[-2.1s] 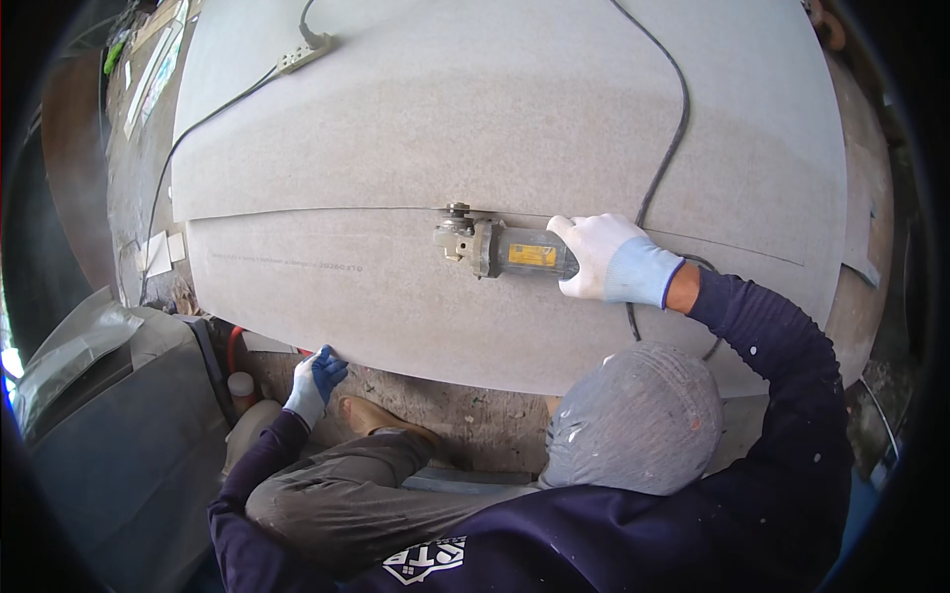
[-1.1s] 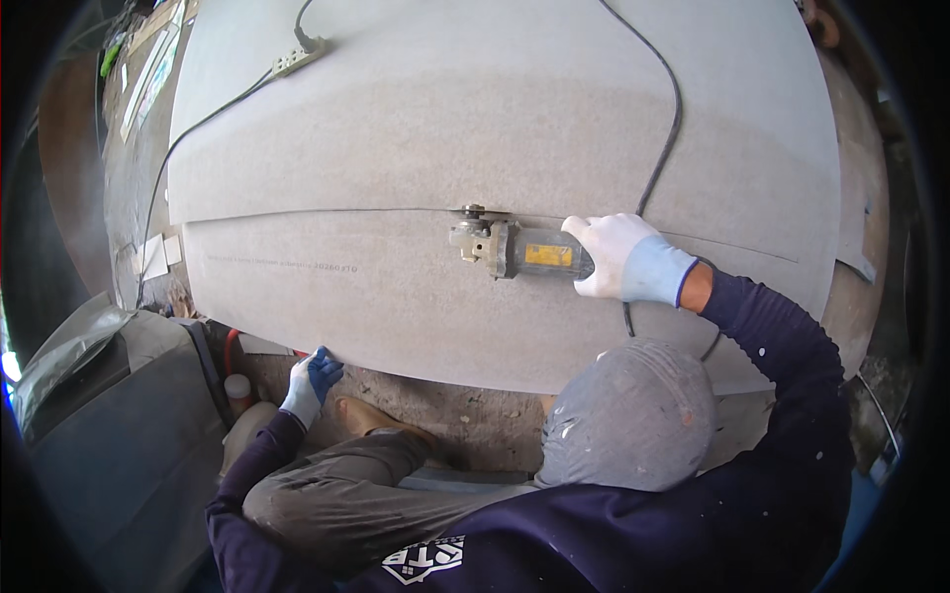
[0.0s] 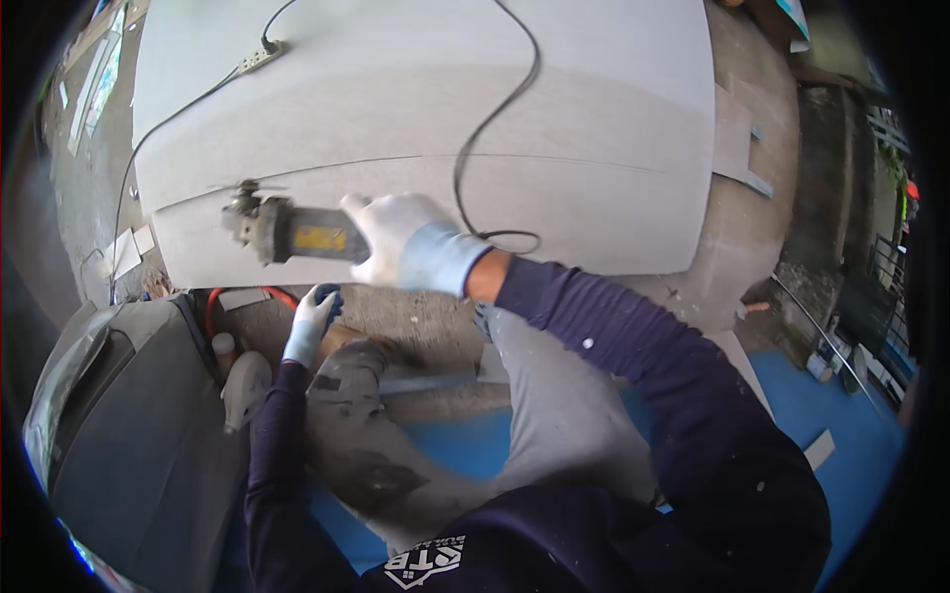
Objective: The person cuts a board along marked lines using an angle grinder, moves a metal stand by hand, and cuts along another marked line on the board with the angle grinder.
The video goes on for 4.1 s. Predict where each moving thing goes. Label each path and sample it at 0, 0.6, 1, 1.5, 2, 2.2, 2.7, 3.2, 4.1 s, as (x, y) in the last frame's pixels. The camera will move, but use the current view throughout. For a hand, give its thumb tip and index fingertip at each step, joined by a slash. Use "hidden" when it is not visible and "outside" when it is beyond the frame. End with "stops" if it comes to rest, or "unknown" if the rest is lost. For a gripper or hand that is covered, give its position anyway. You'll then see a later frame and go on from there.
grey angle grinder with yellow label: (300, 234) (205, 447) (190, 459) (209, 444) (395, 316) (432, 265) (446, 212) (433, 193) (435, 195)
left hand: (329, 296)/(333, 292) (460, 300)/(464, 294) (479, 308)/(436, 288) (386, 345)/(387, 335) (396, 339)/(386, 334) (381, 311)/(372, 307) (392, 281)/(390, 284) (395, 281)/(399, 277) (394, 283)/(398, 283)
right hand: (356, 267)/(354, 215) (298, 488)/(290, 422) (288, 498)/(282, 434) (285, 490)/(278, 431) (454, 363)/(450, 307) (486, 294)/(482, 254) (484, 227)/(479, 200) (472, 203)/(466, 177) (474, 202)/(467, 177)

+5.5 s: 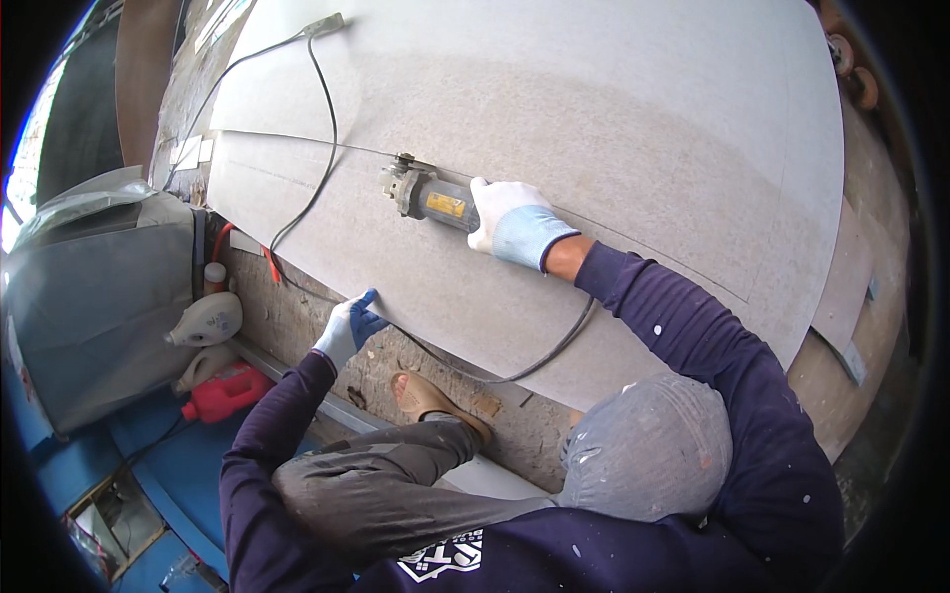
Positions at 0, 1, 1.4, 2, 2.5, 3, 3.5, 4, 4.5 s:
grey angle grinder with yellow label: (433, 199) (450, 201) (454, 202) (466, 208) (473, 209) (482, 212) (491, 214) (497, 218) (500, 219)
right hand: (481, 229)/(488, 199) (496, 234)/(503, 199) (503, 238)/(509, 201) (515, 243)/(521, 207) (524, 246)/(531, 210) (531, 249)/(537, 213) (539, 252)/(544, 217) (545, 257)/(551, 220) (550, 260)/(558, 225)

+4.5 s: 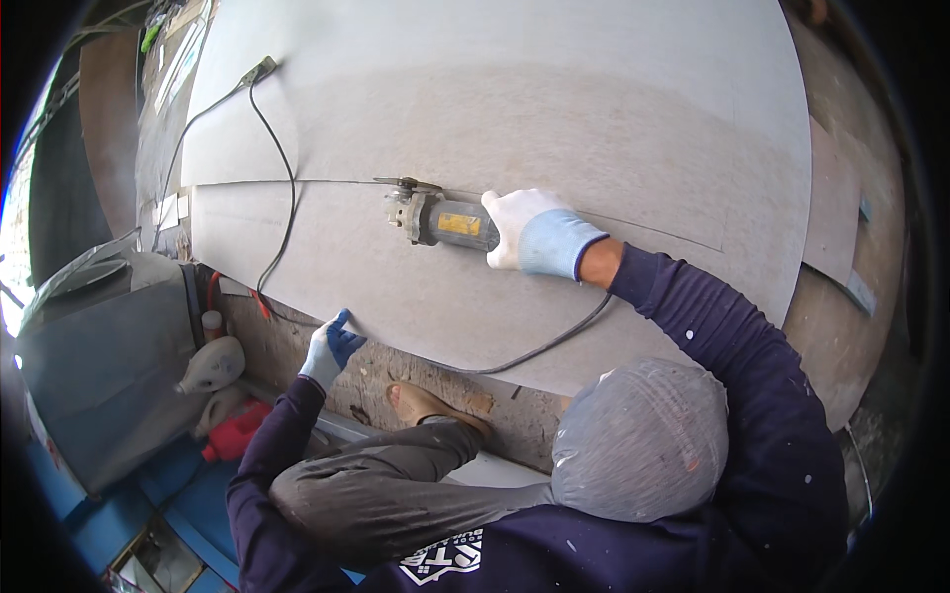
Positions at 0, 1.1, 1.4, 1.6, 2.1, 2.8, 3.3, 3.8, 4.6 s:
grey angle grinder with yellow label: (444, 221) (468, 225) (478, 229) (484, 230) (488, 231) (508, 237) (522, 240) (531, 242) (551, 248)
right hand: (501, 251)/(505, 214) (529, 257)/(530, 221) (538, 260)/(538, 223) (541, 261)/(541, 224) (551, 265)/(554, 231) (570, 270)/(572, 233) (580, 273)/(582, 237) (591, 276)/(594, 241) (610, 281)/(612, 244)

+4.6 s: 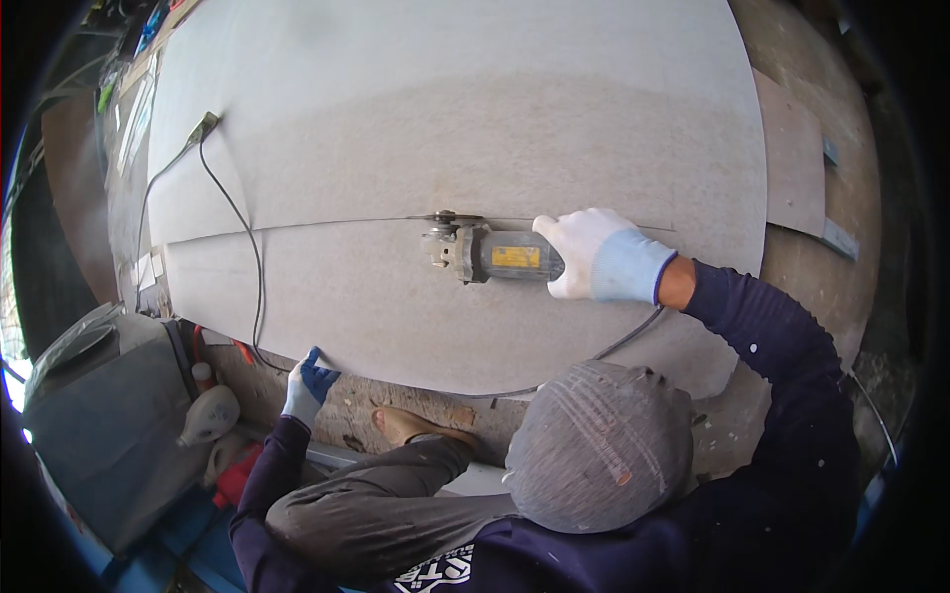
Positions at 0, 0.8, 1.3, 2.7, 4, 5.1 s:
grey angle grinder with yellow label: (497, 255) (520, 257) (534, 258) (555, 265) (588, 272) (604, 271)
left hand: (312, 349)/(319, 350) (308, 351)/(316, 352) (305, 351)/(314, 354) (297, 355)/(307, 352) stops
right hand: (564, 279)/(562, 240) (586, 281)/(582, 242) (598, 284)/(594, 245) (616, 291)/(612, 252) (642, 296)/(635, 259) (656, 298)/(651, 261)

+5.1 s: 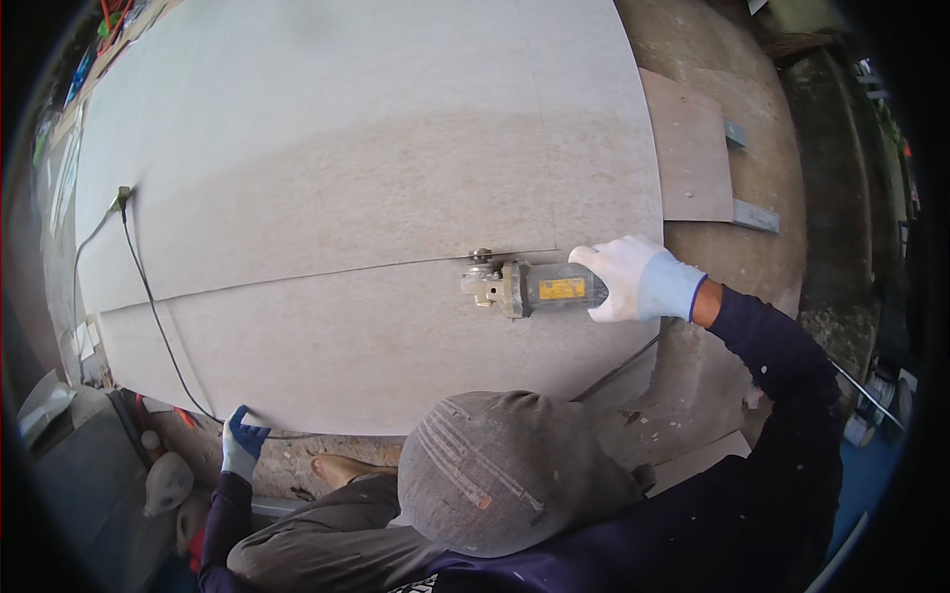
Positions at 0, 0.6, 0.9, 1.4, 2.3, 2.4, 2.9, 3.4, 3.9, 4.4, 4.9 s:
grey angle grinder with yellow label: (542, 288) (553, 288) (561, 288) (566, 289) (576, 288) (575, 289) (560, 278) (472, 217) (378, 212) (92, 419) hidden
left hand: (242, 408)/(251, 410) (241, 408)/(249, 410) (243, 406)/(252, 409) (239, 410)/(250, 409) (240, 406)/(252, 409) (239, 407)/(250, 410) (243, 407)/(252, 405) (256, 400)/(271, 404) (251, 417)/(261, 413) (120, 482)/(140, 436) unknown
right hand: (602, 307)/(591, 268) (608, 307)/(599, 270) (612, 307)/(604, 271) (619, 307)/(609, 269) (625, 308)/(613, 270) (624, 308)/(612, 270) (605, 304)/(594, 261) (509, 282)/(522, 230) (429, 302)/(462, 227) (164, 529)/(133, 460) unknown

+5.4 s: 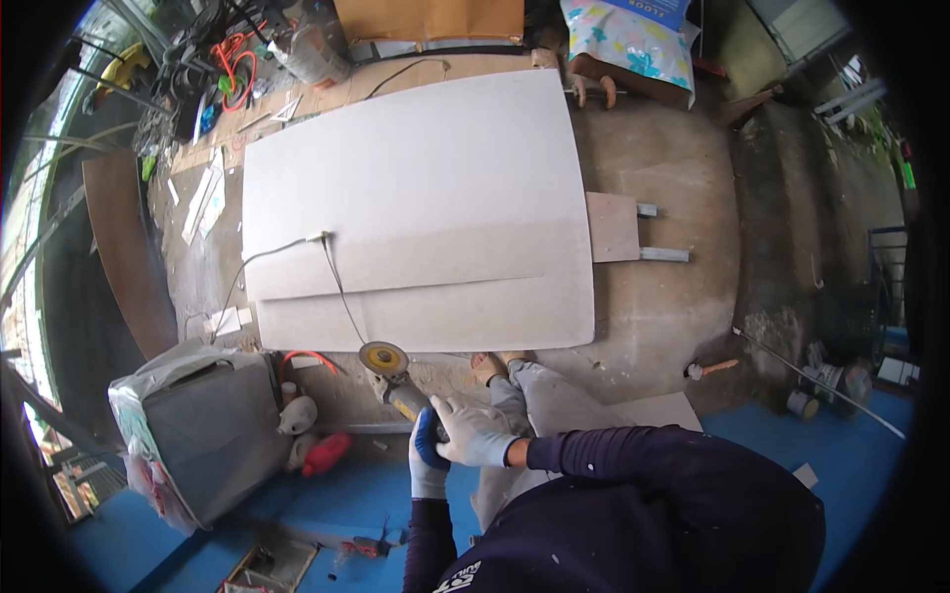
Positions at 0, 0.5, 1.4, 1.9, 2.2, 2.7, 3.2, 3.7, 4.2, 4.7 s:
grey angle grinder with yellow label: (407, 399) (389, 422) (376, 417) (476, 399) (553, 395) (599, 251) (605, 104) (614, 53) (620, 37) (612, 49)
left hand: (431, 418)/(438, 402) (396, 429)/(407, 427) (402, 428)/(397, 427) (503, 409)/(493, 413) (583, 402)/(567, 409) (629, 269)/(615, 276) (637, 118)/(624, 126) (645, 61)/(640, 72) (635, 41)/(626, 51) (631, 46)/(620, 60)
right hand: (444, 441)/(440, 394) (473, 435)/(475, 409) (651, 440)/(643, 444) (735, 384)/(728, 389) (754, 380)/(747, 389) (800, 293)/(795, 300) (761, 122)/(755, 131) (703, 48)/(700, 56) (626, 23)/(616, 37) (610, 43)/(608, 51)

